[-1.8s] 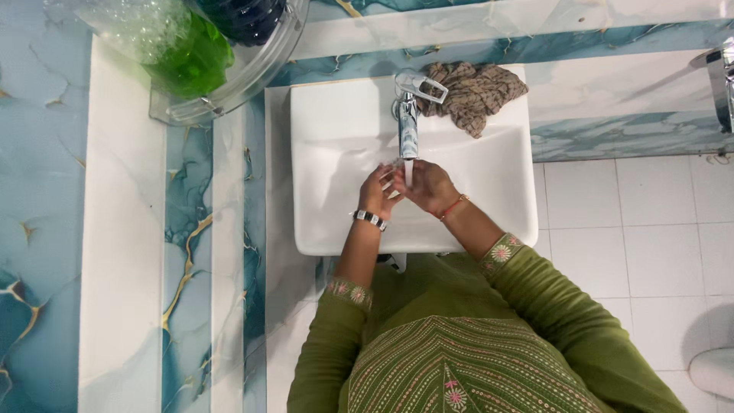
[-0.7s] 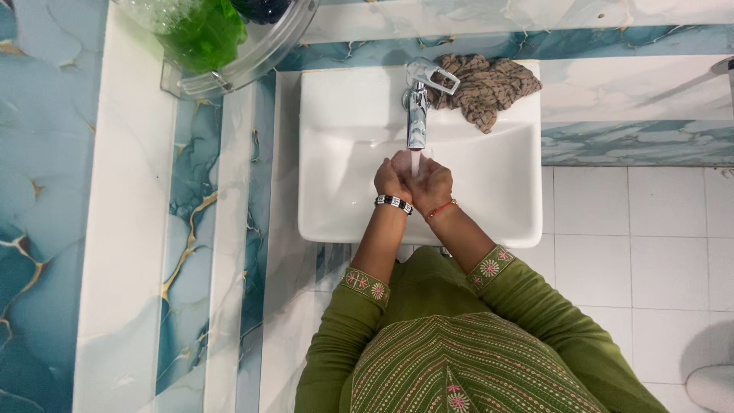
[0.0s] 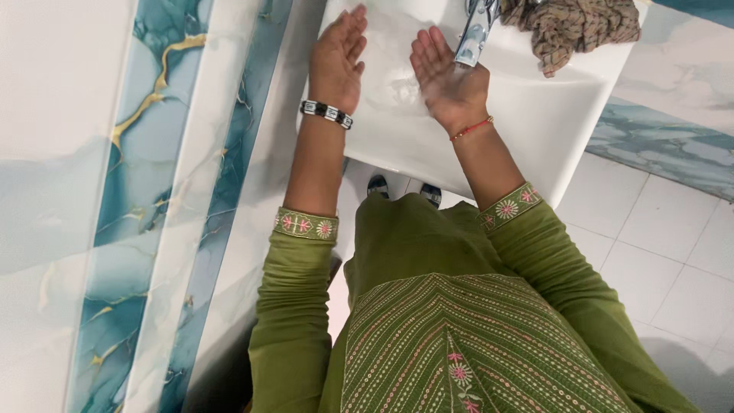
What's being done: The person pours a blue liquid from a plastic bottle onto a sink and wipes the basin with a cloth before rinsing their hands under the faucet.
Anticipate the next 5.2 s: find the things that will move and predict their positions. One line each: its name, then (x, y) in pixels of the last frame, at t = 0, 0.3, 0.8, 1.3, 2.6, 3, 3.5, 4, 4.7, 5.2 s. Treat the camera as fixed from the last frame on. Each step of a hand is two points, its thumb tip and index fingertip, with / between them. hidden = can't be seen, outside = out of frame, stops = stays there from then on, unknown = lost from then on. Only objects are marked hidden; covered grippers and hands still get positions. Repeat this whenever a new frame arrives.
left hand: (342, 27)/(360, 18) (299, 84)/(310, 79) (322, 109)/(327, 108) (348, 110)/(347, 106) (351, 115)/(353, 112) (350, 115)/(351, 113) (354, 114)/(350, 113) (446, 53)/(470, 54) (594, 114)/(611, 123) (450, 83)/(459, 82)
right hand: (459, 54)/(432, 35) (450, 63)/(440, 60) (446, 50)/(419, 40) (490, 42)/(476, 29) (464, 52)/(462, 48) (584, 47)/(573, 58) (505, 70)/(490, 65) (489, 69)/(477, 59) (634, 144)/(625, 138) (520, 79)/(509, 79)

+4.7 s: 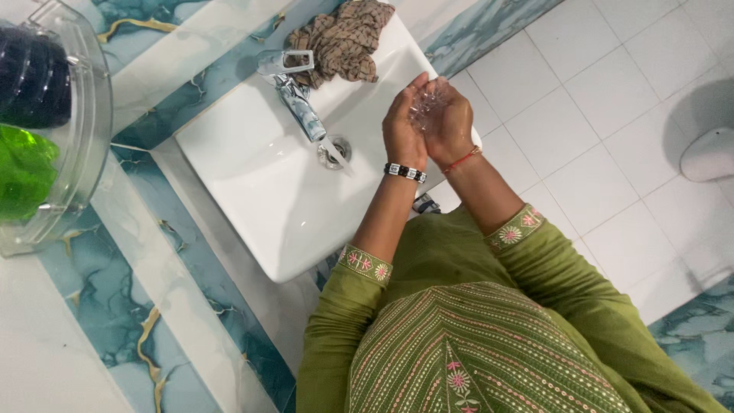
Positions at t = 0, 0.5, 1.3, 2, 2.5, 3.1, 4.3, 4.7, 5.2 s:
left hand: (401, 93)/(419, 82) (313, 163)/(318, 153) (268, 226)/(270, 233) (268, 233)/(272, 236) (267, 238)/(266, 237) (319, 236)/(313, 231) (369, 202)/(358, 192) (331, 209)/(324, 206) (288, 247)/(246, 238)
right hand: (443, 80)/(433, 85) (342, 121)/(336, 129) (307, 137)/(293, 151) (295, 127)/(266, 133) (295, 145)/(290, 150) (309, 131)/(307, 134) (319, 120)/(314, 124) (316, 175)/(305, 179) (311, 130)/(302, 134)

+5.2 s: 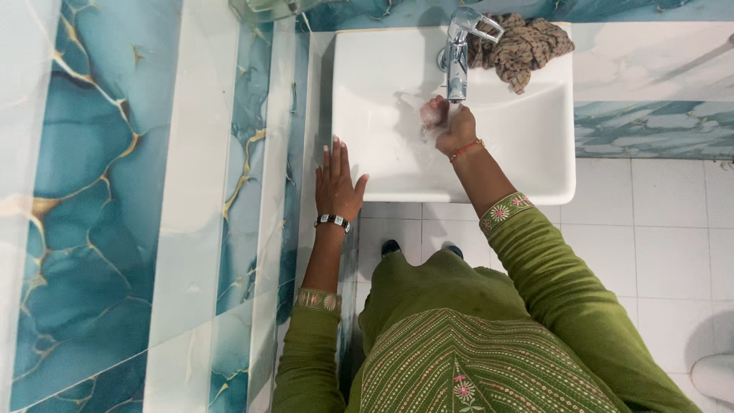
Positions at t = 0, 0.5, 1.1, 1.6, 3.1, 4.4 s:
left hand: (366, 175)/(343, 142) (402, 130)/(394, 118) (426, 104)/(445, 103) (432, 98)/(447, 98) (390, 180)/(381, 162) (423, 113)/(437, 110)
right hand: (448, 105)/(440, 102) (456, 121)/(450, 117) (464, 108)/(455, 105) (469, 110)/(460, 99) (451, 107)/(448, 104) (460, 119)/(458, 118)

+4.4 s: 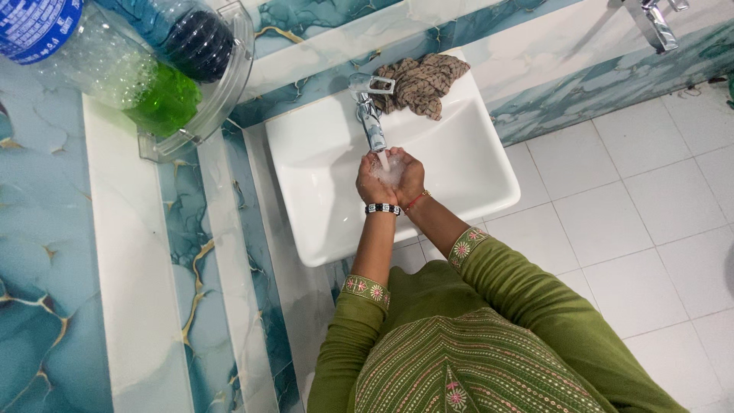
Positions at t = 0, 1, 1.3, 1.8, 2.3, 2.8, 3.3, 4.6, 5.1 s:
left hand: (363, 158)/(375, 150) (358, 157)/(368, 149) (361, 154)/(377, 143) (348, 169)/(364, 153) (373, 138)/(394, 124) (355, 185)/(364, 182) (321, 213)/(323, 215) (325, 215)/(326, 220) (323, 215)/(324, 221)
right hand: (396, 151)/(393, 152) (395, 149)/(382, 145) (397, 149)/(387, 143) (393, 153)/(383, 153) (429, 123)/(424, 128) (437, 146)/(433, 155) (375, 139)/(371, 144) (370, 150)/(361, 146) (387, 149)/(378, 148)

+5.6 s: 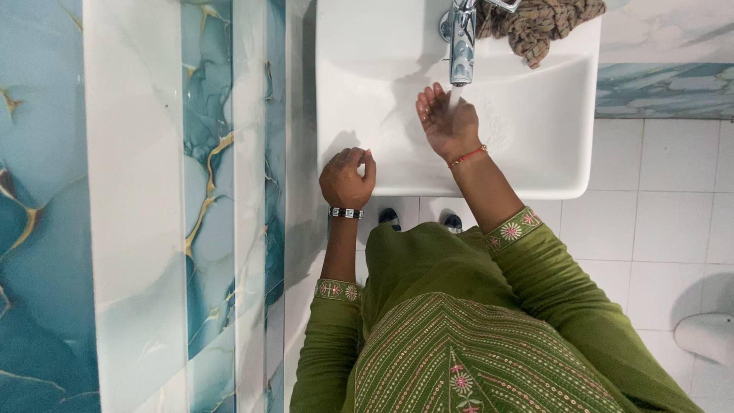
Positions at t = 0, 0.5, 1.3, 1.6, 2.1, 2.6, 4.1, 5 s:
left hand: (367, 150)/(365, 157) (372, 159)/(368, 161) (375, 153)/(368, 159) (375, 154)/(368, 161) (374, 156)/(367, 161) (375, 155)/(368, 161) (371, 156)/(365, 163) (358, 156)/(331, 123)
right hand: (445, 90)/(430, 84) (401, 135)/(386, 128) (528, 141)/(523, 158) (505, 100)/(491, 105) (494, 68)/(488, 64) (500, 92)/(492, 82) (457, 101)/(447, 97) (442, 92)/(430, 85)

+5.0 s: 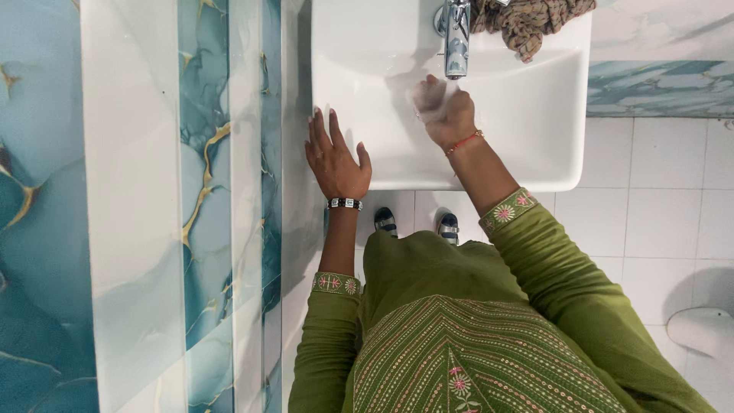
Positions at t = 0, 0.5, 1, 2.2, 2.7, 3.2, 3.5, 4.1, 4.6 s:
right hand: (442, 82)/(430, 75) (448, 87)/(441, 88) (474, 137)/(474, 139) (564, 48)/(551, 39) (457, 72)/(450, 75) (545, 139)/(544, 146) (463, 98)/(449, 103) (428, 73)/(415, 63) (432, 85)/(421, 82)

